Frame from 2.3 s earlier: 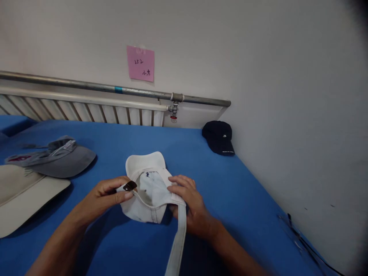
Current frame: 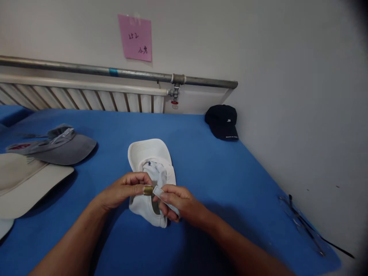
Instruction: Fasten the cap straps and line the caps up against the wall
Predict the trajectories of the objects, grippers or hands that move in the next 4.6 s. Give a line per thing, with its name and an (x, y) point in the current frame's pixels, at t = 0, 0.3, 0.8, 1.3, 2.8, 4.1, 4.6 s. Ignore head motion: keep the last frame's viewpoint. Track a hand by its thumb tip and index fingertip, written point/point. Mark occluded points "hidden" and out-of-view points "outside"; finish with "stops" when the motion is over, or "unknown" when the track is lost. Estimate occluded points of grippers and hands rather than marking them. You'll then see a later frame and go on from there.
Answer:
left hand: (151, 187)/(151, 191) (151, 190)/(150, 193) (150, 194)/(151, 197) (152, 194)/(154, 194) (153, 192)/(153, 193) (154, 195)/(154, 193) (156, 195)/(154, 194)
right hand: (159, 193)/(155, 200) (158, 196)/(155, 205) (157, 202)/(154, 210) (156, 201)/(154, 208) (155, 202)/(153, 209) (158, 199)/(160, 204) (160, 200)/(161, 204)

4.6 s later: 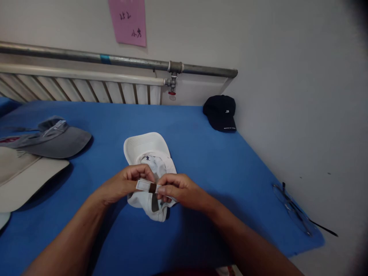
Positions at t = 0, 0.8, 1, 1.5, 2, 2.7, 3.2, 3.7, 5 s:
left hand: (153, 185)/(151, 184) (148, 175)/(151, 176) (145, 169)/(150, 173) (143, 161)/(150, 177) (144, 179)/(146, 181) (147, 189)/(134, 196) (146, 188)/(136, 195) (156, 196)/(154, 195) (158, 194)/(154, 196)
right hand: (158, 189)/(158, 193) (159, 185)/(160, 190) (159, 185)/(160, 189) (147, 213)/(142, 192) (153, 195)/(149, 186) (149, 200)/(148, 186) (153, 197)/(150, 187) (154, 198)/(149, 188) (158, 194)/(164, 200)

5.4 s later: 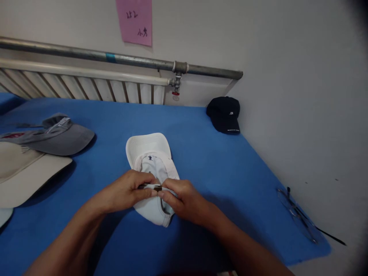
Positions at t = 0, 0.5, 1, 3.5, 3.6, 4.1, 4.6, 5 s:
white baseball cap with navy logo: (152, 177) (152, 178) (151, 178) (136, 203) (136, 202) (151, 201) stops
left hand: (160, 191)/(156, 196) (146, 166)/(153, 172) (143, 185)/(146, 186) (64, 196)/(81, 193) (69, 187)/(83, 193) (145, 164)/(135, 164) (142, 170)/(140, 161) (139, 170)/(138, 162)
right hand: (162, 192)/(170, 199) (165, 181)/(166, 193) (165, 181)/(166, 190) (177, 171)/(171, 167) (179, 170)/(172, 166) (180, 169)/(174, 168) (177, 171)/(171, 171) (180, 171)/(171, 165)

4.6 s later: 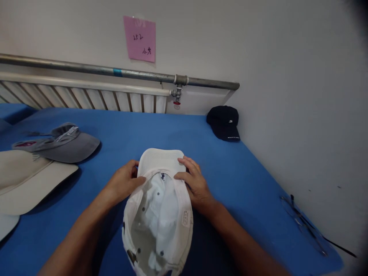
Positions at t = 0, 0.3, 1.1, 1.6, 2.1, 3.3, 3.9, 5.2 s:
white baseball cap with navy logo: (159, 209) (157, 210) (153, 209) (152, 208) (156, 208) outside outside outside
left hand: (146, 177)/(144, 168) (143, 178)/(142, 169) (156, 190)/(161, 191) (147, 169)/(148, 164) unknown
right hand: (180, 179)/(175, 179) (183, 178)/(174, 172) (174, 204)/(169, 209) (182, 183)/(176, 181) (173, 176)/(172, 168) outside/(210, 253) outside outside/(224, 263)

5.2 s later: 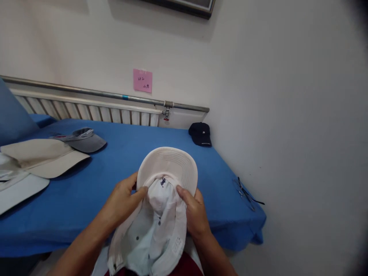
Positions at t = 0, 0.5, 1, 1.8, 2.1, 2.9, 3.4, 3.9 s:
white baseball cap with navy logo: (159, 209) (150, 214) (146, 219) (149, 204) (151, 210) (152, 212) (150, 203) (153, 205)
left hand: (150, 187)/(152, 180) (142, 190)/(141, 190) (124, 187)/(131, 179) (137, 183)/(140, 183) (136, 185)/(140, 182) (139, 192)/(139, 190) (131, 177)/(137, 176) (130, 181)/(149, 181)
right hand: (178, 185)/(176, 181) (186, 188)/(186, 175) (177, 214)/(164, 207) (173, 175)/(174, 183) (171, 184)/(173, 186) (175, 180)/(161, 182) (176, 168)/(166, 167) (177, 169)/(164, 171)

